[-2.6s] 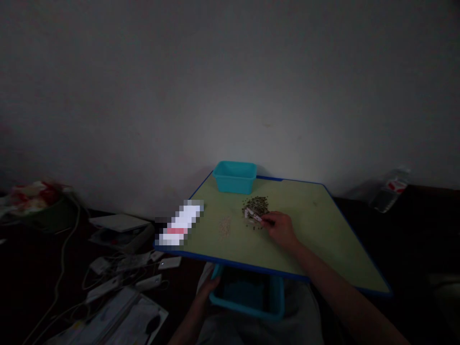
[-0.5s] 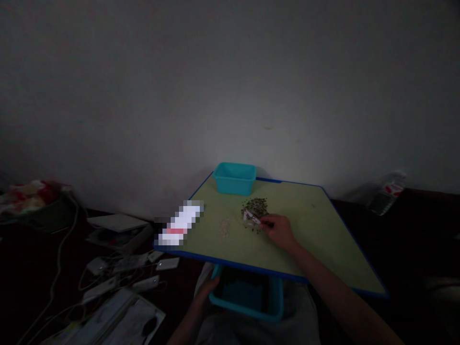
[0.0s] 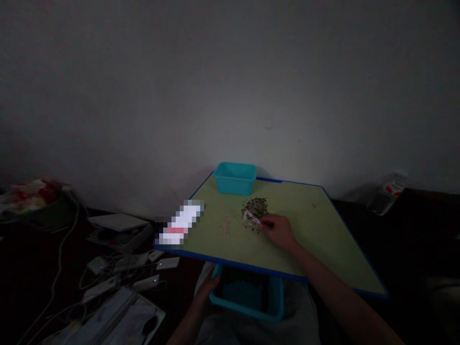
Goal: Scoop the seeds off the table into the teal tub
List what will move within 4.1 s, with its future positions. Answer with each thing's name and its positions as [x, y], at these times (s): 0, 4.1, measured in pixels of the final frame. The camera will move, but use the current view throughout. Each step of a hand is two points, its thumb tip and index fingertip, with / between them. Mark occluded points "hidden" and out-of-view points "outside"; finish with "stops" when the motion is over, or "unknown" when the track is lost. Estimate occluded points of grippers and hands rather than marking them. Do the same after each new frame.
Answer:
small white scraper: [253, 218] [260, 242]
right hand: [262, 225]/[258, 223] [270, 256]/[267, 250]

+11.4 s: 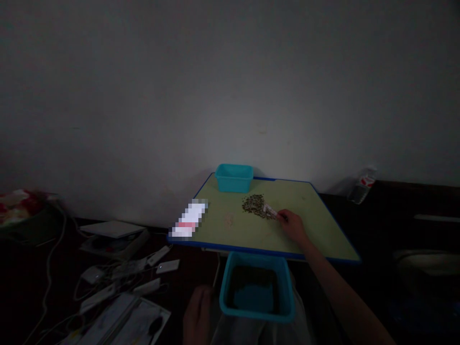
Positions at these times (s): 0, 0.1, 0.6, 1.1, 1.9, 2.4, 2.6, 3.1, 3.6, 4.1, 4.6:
left hand: [208, 291]/[214, 292] [207, 276]/[212, 276] [217, 253]/[221, 237] stops

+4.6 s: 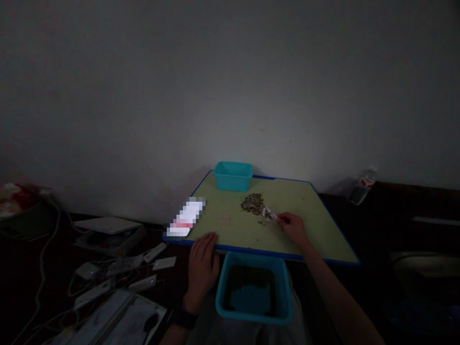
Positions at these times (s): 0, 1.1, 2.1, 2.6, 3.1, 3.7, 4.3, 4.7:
small white scraper: [270, 214] [271, 211] [291, 223] [287, 225] [285, 226] [277, 223] [272, 219] [272, 218]
teal plastic tub with seeds: [254, 287] [254, 287] [251, 281] [251, 279] [250, 276] stops
left hand: [214, 253]/[218, 237] [216, 268]/[216, 268] [215, 291]/[218, 287] unknown
right hand: [279, 219]/[276, 219] [280, 216]/[277, 217] [300, 230]/[297, 231] [296, 230]/[294, 231] [295, 234]/[293, 234] [285, 231]/[283, 232] [280, 225]/[278, 225] [279, 225]/[277, 225]

